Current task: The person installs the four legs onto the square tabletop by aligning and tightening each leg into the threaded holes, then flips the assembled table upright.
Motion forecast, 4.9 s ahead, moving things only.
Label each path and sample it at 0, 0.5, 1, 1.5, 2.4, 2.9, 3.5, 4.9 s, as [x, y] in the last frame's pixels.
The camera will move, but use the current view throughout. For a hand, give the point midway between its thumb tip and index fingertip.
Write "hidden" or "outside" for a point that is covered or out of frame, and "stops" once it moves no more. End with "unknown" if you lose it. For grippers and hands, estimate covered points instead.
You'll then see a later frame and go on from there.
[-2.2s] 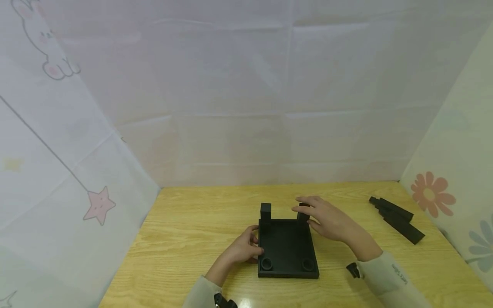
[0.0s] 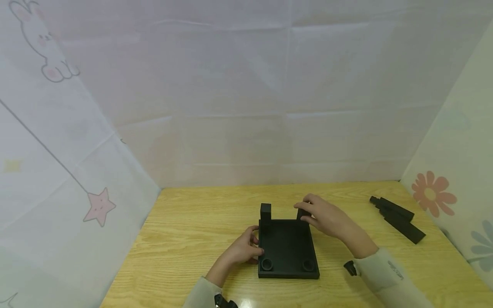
right hand: [292, 214] [290, 214] [293, 218] [294, 217] [297, 213] [311, 209] [339, 210] [392, 219]

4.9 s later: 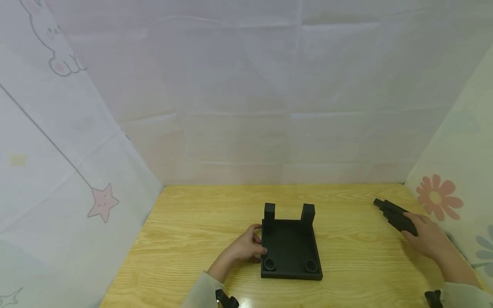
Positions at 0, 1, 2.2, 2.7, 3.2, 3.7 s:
black square table leg: [405, 225] [406, 226] [401, 220] [389, 214] [377, 212] [364, 212]
right hand: [397, 222] [401, 225] [395, 221] [389, 209] [376, 206] [359, 206]

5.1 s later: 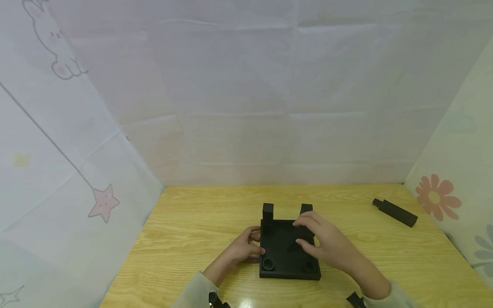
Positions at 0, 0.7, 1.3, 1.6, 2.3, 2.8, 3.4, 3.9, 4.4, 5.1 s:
black square table leg: [297, 239] [277, 248] [270, 252] stops
right hand: [289, 235] [267, 248] [258, 253] [256, 253] [257, 252] [254, 254] [258, 257] [258, 257] [259, 256] [255, 258]

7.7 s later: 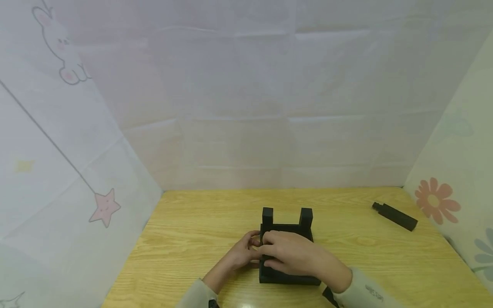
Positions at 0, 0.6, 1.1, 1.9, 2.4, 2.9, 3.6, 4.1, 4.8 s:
right hand: [256, 261] [259, 263] [258, 265] [258, 265] [266, 256] [292, 236] [347, 216] [375, 212] [380, 211]

